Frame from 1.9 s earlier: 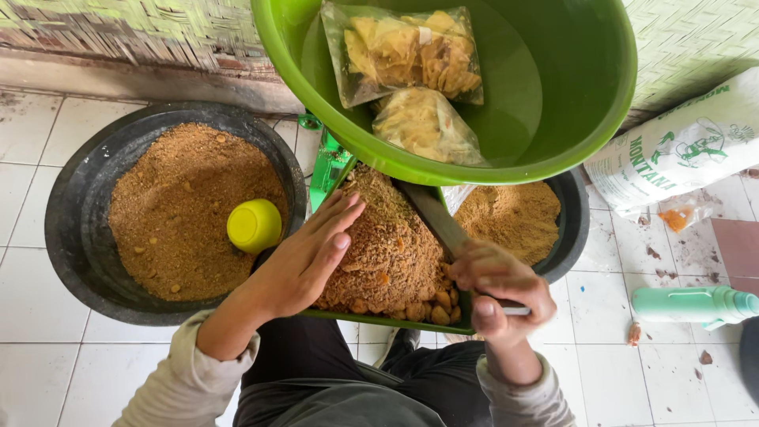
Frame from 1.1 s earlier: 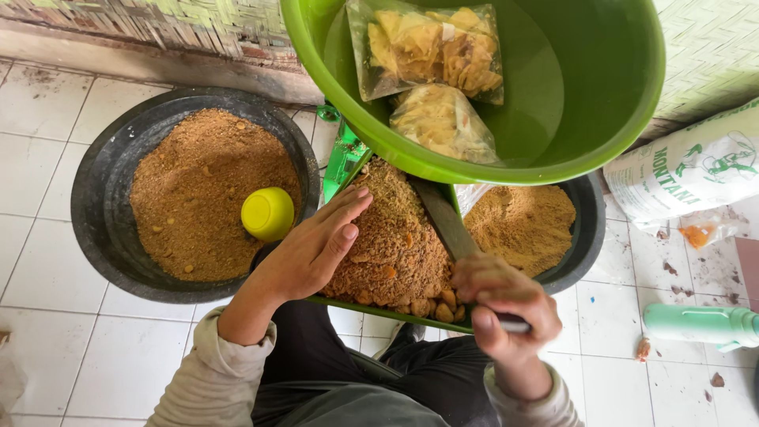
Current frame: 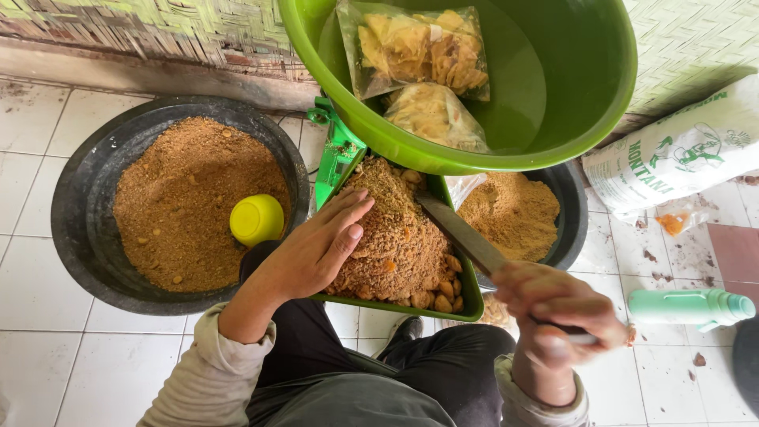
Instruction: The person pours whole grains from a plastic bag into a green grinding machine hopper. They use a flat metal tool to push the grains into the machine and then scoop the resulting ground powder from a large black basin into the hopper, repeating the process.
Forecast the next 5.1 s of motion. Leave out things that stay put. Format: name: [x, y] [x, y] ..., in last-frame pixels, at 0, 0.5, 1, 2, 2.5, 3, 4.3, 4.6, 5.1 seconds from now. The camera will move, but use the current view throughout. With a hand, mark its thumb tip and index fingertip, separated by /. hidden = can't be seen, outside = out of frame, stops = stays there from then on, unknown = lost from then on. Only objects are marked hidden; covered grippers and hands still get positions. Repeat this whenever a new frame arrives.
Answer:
long flat metal tool: [482, 253] [467, 247] [458, 251] [468, 262] [468, 264] [486, 274] [537, 293] stops
left hand: [355, 231]/[367, 198] [354, 230]/[367, 199] [353, 231]/[366, 199] [350, 228]/[363, 197] [352, 229]/[364, 198] [350, 228]/[364, 198] [411, 269]/[415, 223] [390, 279]/[405, 240] [367, 259]/[377, 203]
right hand: [548, 340]/[550, 311] [510, 318]/[518, 308] [498, 331]/[499, 315] [492, 336]/[498, 322] [517, 360]/[515, 339] [586, 418]/[563, 366] outside/[662, 404] outside/[657, 406] outside/[641, 390]

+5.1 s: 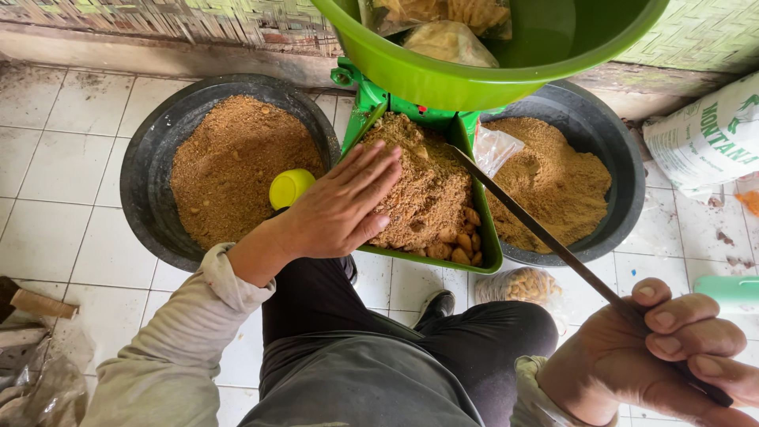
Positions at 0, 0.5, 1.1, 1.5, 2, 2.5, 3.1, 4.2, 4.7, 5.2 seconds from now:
long flat metal tool: [563, 254] [550, 272] [489, 212] [468, 194] [492, 215] [480, 202] [478, 204] [501, 195] [481, 199] [464, 186]
left hand: [386, 214]/[397, 158] [373, 175]/[386, 138] [375, 177]/[388, 141] [374, 179]/[389, 144] [370, 177]/[386, 142] [370, 177]/[385, 142] [369, 180]/[386, 145] stops
right hand: outside/[684, 357] outside/[672, 385] [532, 296]/[515, 269] [496, 262]/[491, 260] [559, 317]/[538, 280] [526, 281]/[507, 259] [505, 280]/[494, 263] [582, 290]/[573, 250] [535, 289]/[532, 264] [485, 260]/[487, 254]

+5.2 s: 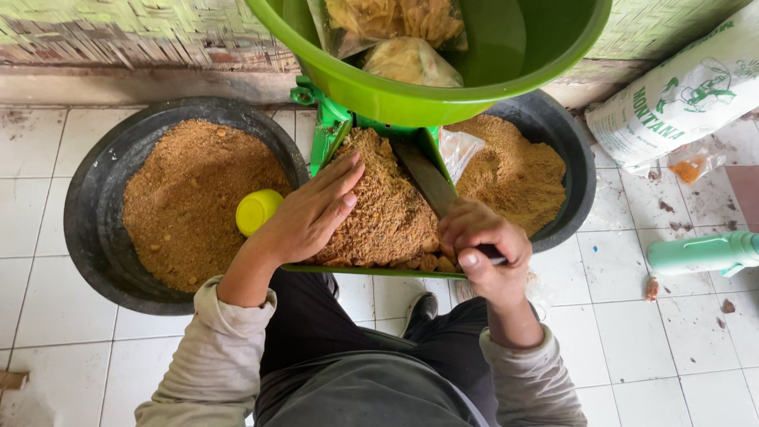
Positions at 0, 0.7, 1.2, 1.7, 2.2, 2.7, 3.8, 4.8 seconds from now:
long flat metal tool: [441, 197] [455, 204] [450, 213] [513, 242] [463, 214] [442, 202] [472, 191] [457, 206]
right hand: [473, 268]/[472, 260] [476, 249]/[524, 245] [466, 255]/[488, 253] [559, 282]/[586, 284] [486, 255]/[514, 259] [458, 248]/[484, 249] [490, 212]/[529, 227] [477, 244]/[500, 247]

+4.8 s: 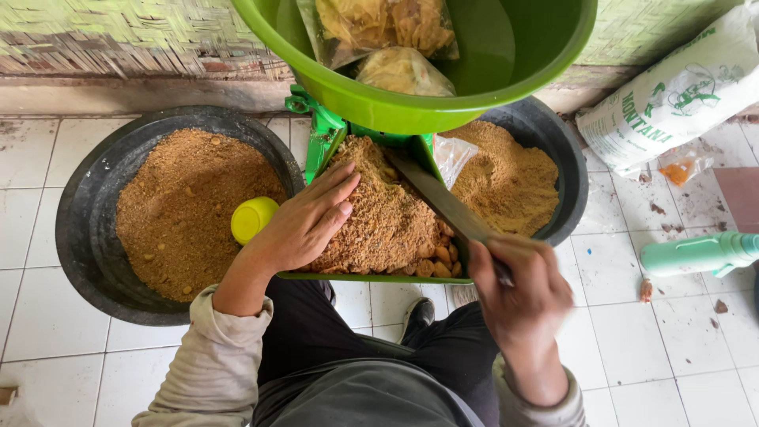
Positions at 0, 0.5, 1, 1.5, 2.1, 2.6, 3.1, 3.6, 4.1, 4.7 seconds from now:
long flat metal tool: [452, 211] [463, 211] [446, 206] [456, 219] [442, 206] [488, 224] [481, 222] [451, 189] [458, 200] [446, 208]
right hand: [472, 249]/[495, 251] [486, 249]/[520, 256] [474, 253]/[498, 255] [480, 256]/[499, 258] [466, 253]/[487, 253] [540, 268]/[565, 278] [504, 253]/[537, 251] [478, 207]/[506, 222] [481, 218]/[506, 233] [470, 246]/[492, 253]

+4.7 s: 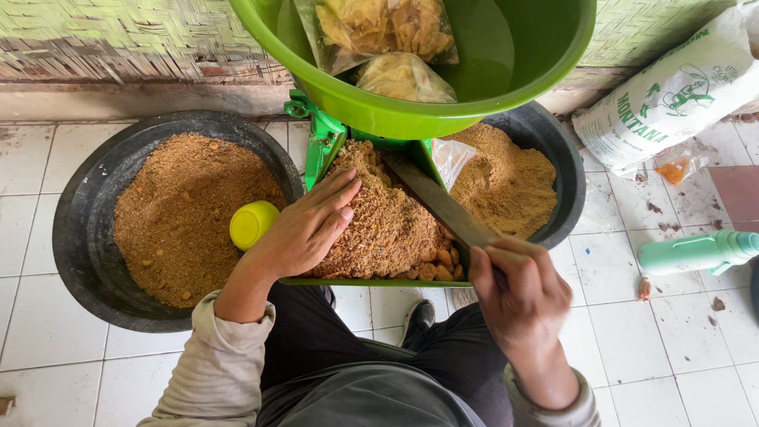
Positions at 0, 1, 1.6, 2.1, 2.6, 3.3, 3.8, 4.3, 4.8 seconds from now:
long flat metal tool: [447, 211] [438, 203] [469, 221] [448, 203] [449, 211] [430, 204] [475, 230] [457, 222] [446, 213]
right hand: [472, 249]/[494, 256] [463, 250]/[482, 252] [508, 266]/[527, 267] [474, 245]/[492, 245] [471, 247]/[491, 248] [441, 248]/[454, 244] [500, 267]/[520, 266] [476, 257]/[494, 259] [472, 258]/[489, 260]

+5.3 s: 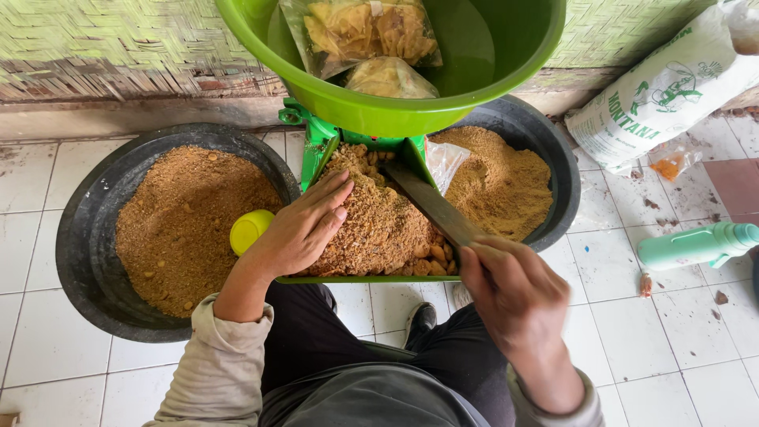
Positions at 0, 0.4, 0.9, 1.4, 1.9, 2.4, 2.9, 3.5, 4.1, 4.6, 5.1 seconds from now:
long flat metal tool: [440, 212] [429, 203] [441, 213] [429, 203] [457, 216] [445, 209] [424, 201] [489, 225] [460, 213] [426, 202] [440, 215]
right hand: [457, 246]/[470, 246] [449, 248]/[460, 242] [461, 247]/[475, 245] [446, 244]/[455, 237] [488, 257]/[500, 255] [464, 247]/[474, 241] [444, 250]/[451, 237] [532, 254]/[545, 246] [488, 244]/[499, 239] [453, 253]/[461, 243] [463, 256]/[468, 245]

